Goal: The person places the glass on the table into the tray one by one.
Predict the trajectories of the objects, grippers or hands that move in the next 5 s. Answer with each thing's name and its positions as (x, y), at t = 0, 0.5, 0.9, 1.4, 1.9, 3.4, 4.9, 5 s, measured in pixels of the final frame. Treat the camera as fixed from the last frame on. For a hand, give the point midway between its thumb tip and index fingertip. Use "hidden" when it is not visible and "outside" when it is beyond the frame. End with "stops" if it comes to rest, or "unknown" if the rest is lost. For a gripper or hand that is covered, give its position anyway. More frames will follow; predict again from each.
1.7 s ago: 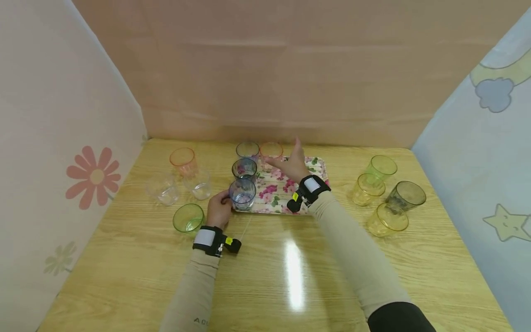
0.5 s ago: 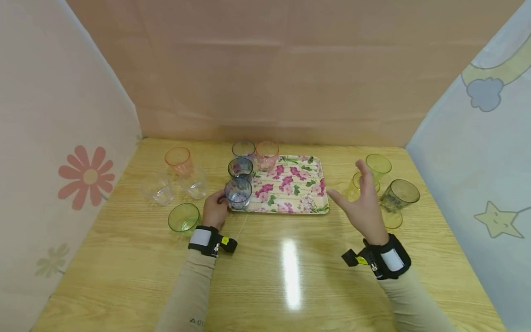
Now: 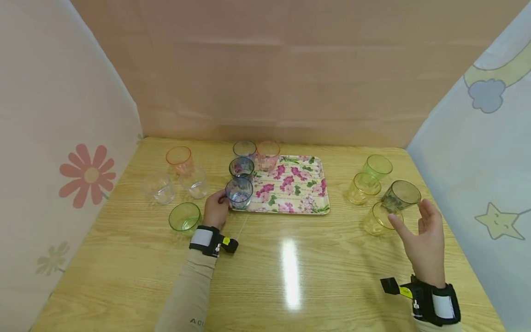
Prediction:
yellow transparent glass: (381, 219) (381, 219) (382, 219) (383, 219) (393, 221) (312, 173) (271, 173) (271, 173)
right hand: (416, 208) (402, 220) (396, 220) (396, 220) (403, 220) (318, 174) (275, 178) (274, 177)

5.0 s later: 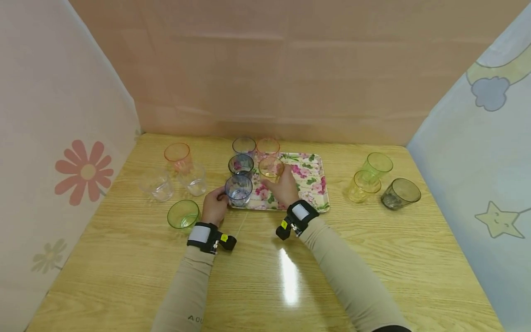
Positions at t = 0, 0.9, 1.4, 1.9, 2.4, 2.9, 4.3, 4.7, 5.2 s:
right hand: (274, 175) (271, 170) (271, 171) (271, 171) (279, 166) (302, 155) (442, 176) (421, 191) (407, 193)

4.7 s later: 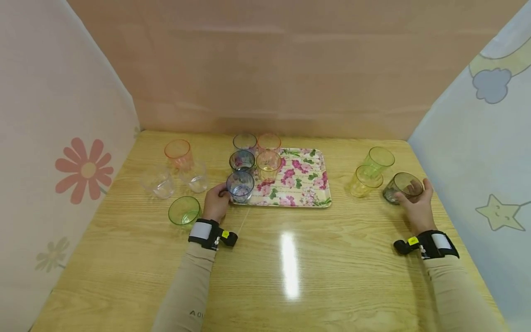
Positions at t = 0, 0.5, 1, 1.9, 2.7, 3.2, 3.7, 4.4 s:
smoky gray glass: (402, 188) (402, 189) (403, 189) (401, 170) (330, 174) (291, 182) (277, 186) (272, 187)
right hand: (423, 185) (409, 187) (407, 188) (405, 170) (332, 174) (292, 183) (279, 188) (274, 188)

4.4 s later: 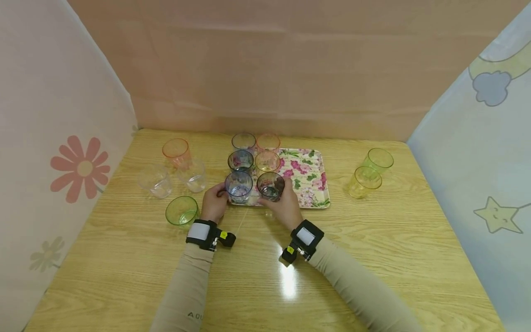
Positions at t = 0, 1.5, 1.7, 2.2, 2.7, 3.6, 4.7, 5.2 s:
left hand: (229, 188) (229, 188) (229, 188) (229, 188) (229, 188) (228, 188) (200, 187) (145, 199)
right hand: (272, 189) (284, 178) (299, 169) (324, 186) (332, 202) stops

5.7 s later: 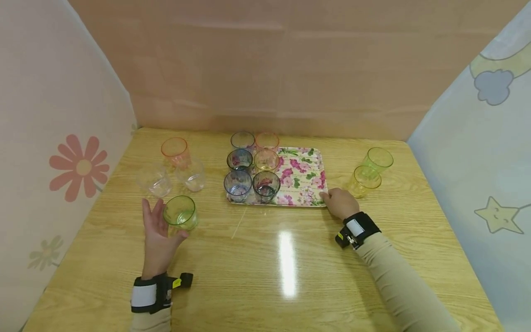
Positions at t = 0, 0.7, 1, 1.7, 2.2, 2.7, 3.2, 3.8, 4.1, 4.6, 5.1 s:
green transparent glass: (181, 213) (180, 212) (180, 213) (178, 210) (196, 208) (231, 210) (278, 215) (278, 211) (282, 208) (300, 195) (311, 169)
left hand: (166, 212) (179, 213) (179, 213) (179, 211) (197, 208) (233, 210) (276, 215) (267, 210) (253, 207) (222, 193) (231, 199)
right hand: (331, 200) (332, 201) (332, 201) (331, 200) (335, 186) (317, 178) (299, 181) (282, 207) (285, 208) (303, 193) (317, 166)

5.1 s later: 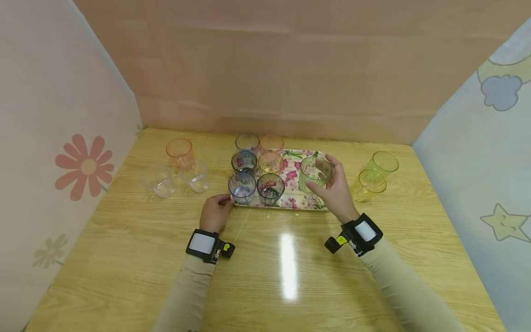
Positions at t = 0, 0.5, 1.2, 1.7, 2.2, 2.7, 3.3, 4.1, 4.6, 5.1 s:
green transparent glass: (315, 172) (305, 161) (298, 154) (296, 151) stops
right hand: (322, 169) (310, 157) (305, 151) (303, 148) (301, 146) (301, 146) (302, 145) (319, 152) (327, 183) (338, 204)

